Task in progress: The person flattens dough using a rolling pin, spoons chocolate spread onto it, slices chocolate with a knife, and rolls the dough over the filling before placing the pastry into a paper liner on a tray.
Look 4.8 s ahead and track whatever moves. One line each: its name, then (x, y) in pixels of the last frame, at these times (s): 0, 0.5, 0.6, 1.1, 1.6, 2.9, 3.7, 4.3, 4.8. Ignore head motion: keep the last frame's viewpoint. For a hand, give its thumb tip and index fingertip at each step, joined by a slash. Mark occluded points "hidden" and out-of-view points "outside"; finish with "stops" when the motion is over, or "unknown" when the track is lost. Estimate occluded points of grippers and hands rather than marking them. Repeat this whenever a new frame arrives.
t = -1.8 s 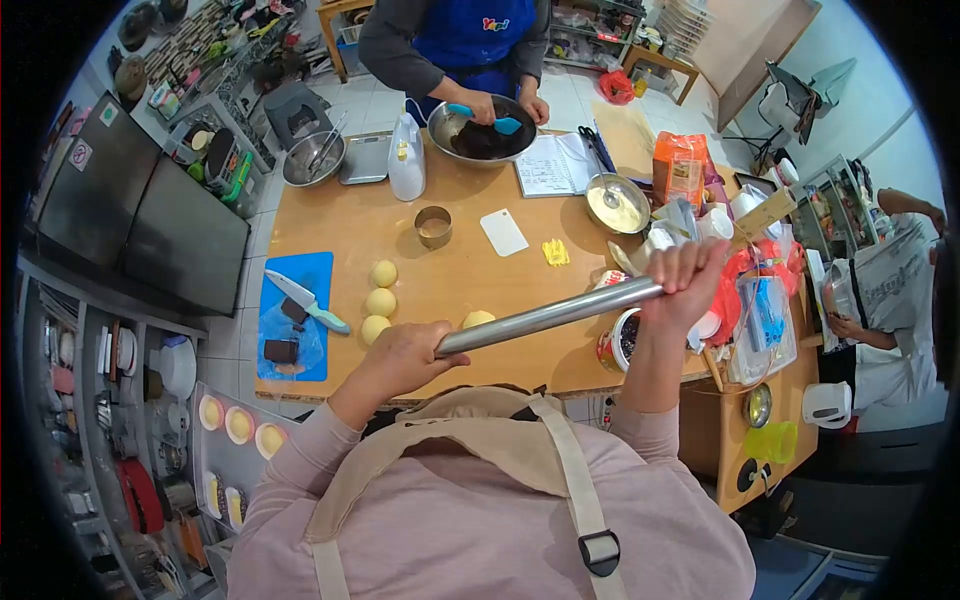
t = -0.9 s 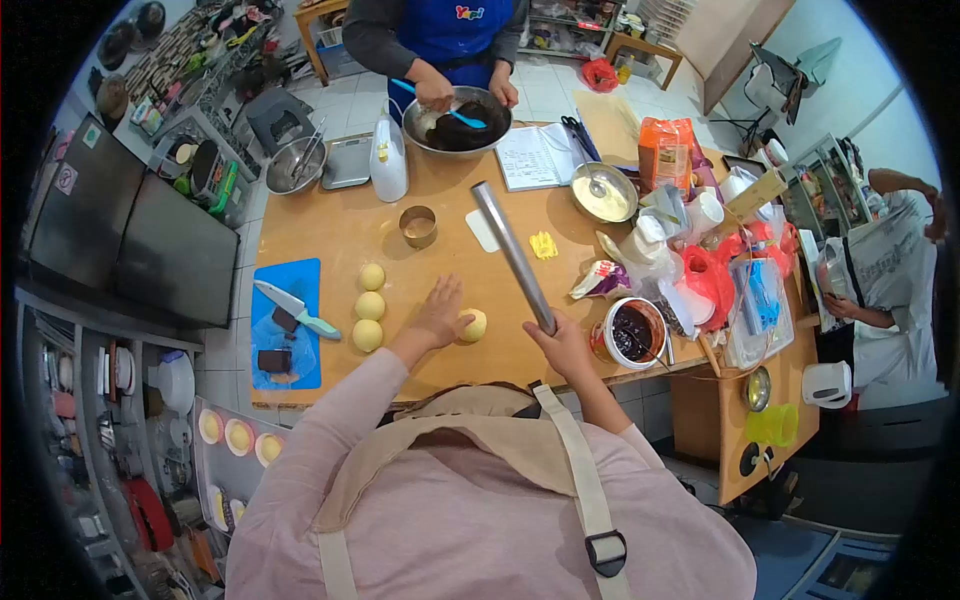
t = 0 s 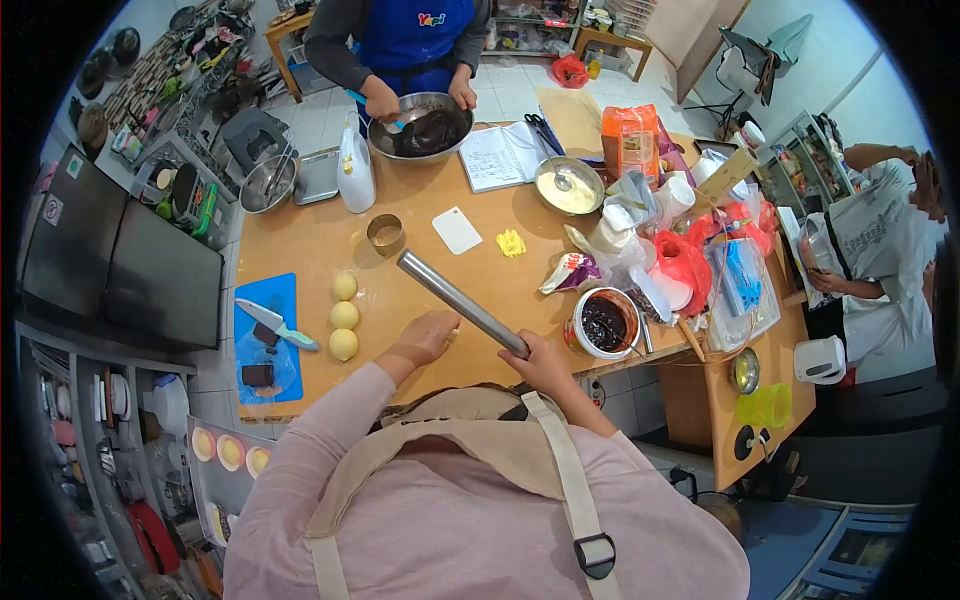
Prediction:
steel rolling pin: (465, 306) (483, 304) (485, 302) (467, 308) (471, 318) (465, 326) (469, 349) (470, 359) (460, 333)
left hand: (451, 337)/(451, 327) (464, 334)/(455, 287) (465, 354)/(458, 308) (445, 346)/(432, 308) (424, 339)/(414, 306) (426, 318)/(411, 292) (432, 366)/(415, 331) (432, 393)/(418, 355) (427, 362)/(412, 327)
right hand: (500, 354)/(516, 351) (511, 355)/(527, 355) (513, 355)/(528, 356) (505, 336)/(516, 331) (492, 327)/(490, 315) (471, 316)/(483, 283) (480, 358)/(489, 321) (498, 368)/(490, 351) (485, 341)/(480, 319)

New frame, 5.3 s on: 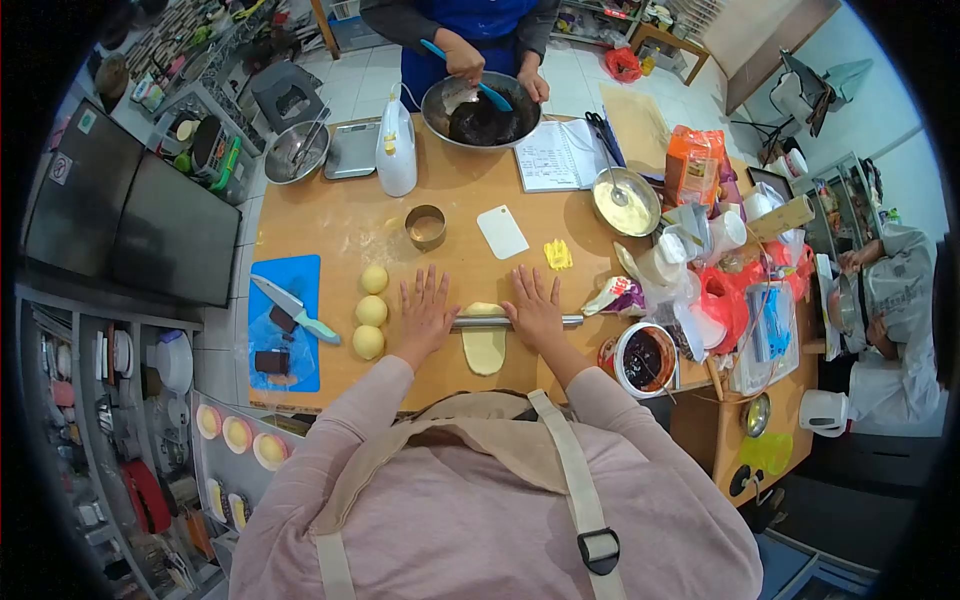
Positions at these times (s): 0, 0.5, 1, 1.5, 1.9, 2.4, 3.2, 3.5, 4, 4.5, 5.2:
steel rolling pin: (494, 321) (495, 314) (493, 295) (494, 294) (497, 316) (496, 325) (496, 358) (494, 366) (498, 362) (485, 345) (480, 343)
left hand: (458, 308)/(445, 274) (457, 313)/(446, 276) (458, 276)/(446, 237) (457, 281)/(447, 243) (459, 310)/(447, 274) (458, 320)/(444, 287) (458, 403)/(449, 364) (463, 392)/(449, 359) (533, 414)/(528, 382) (502, 395)/(504, 363) (485, 405)/(485, 368)
right hand: (504, 303)/(517, 271) (512, 303)/(521, 275) (507, 268)/(516, 238) (508, 283)/(525, 281) (514, 303)/(531, 308) (521, 312)/(531, 283) (540, 369)/(536, 350) (542, 385)/(541, 370) (526, 432)/(531, 410) (489, 422)/(504, 394) (478, 423)/(500, 411)

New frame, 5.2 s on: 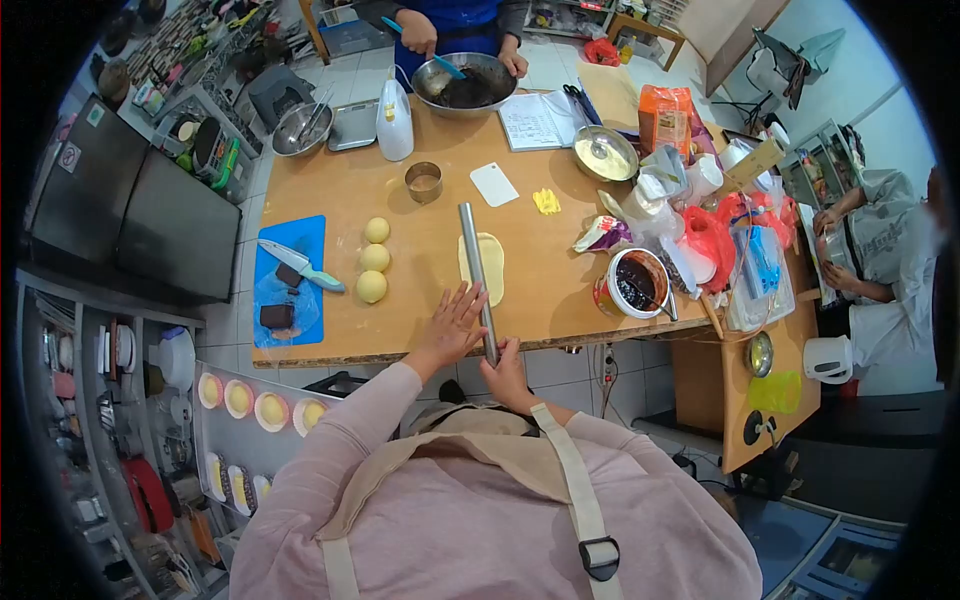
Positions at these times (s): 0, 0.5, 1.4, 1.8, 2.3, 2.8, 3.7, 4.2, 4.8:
steel rolling pin: (478, 282) (498, 292) (567, 262) stops
piece of yellow dough: (482, 268) (481, 269) (485, 270) (487, 270) (485, 270) (483, 273) (492, 268) (486, 211) (485, 256)
left hand: (486, 332)/(484, 292) (522, 327)/(524, 293) unknown
right hand: (481, 358)/(501, 343) (499, 359)/(519, 346) (547, 322)/(562, 296) (535, 299)/(538, 271) (529, 258)/(534, 234) (490, 248)/(486, 238) (511, 253)/(506, 247) (505, 232)/(502, 228) (509, 308)/(501, 296)

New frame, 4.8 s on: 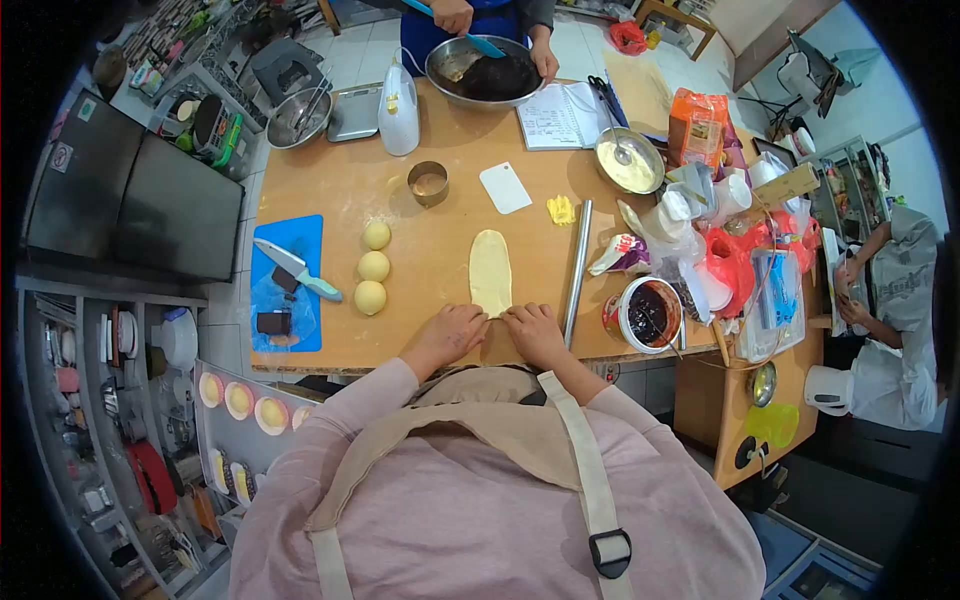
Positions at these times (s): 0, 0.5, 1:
left hand: (481, 341)/(486, 318) (483, 360)/(480, 318) (478, 363)/(477, 322)
right hand: (513, 330)/(506, 316) (509, 353)/(509, 322) (501, 357)/(506, 327)

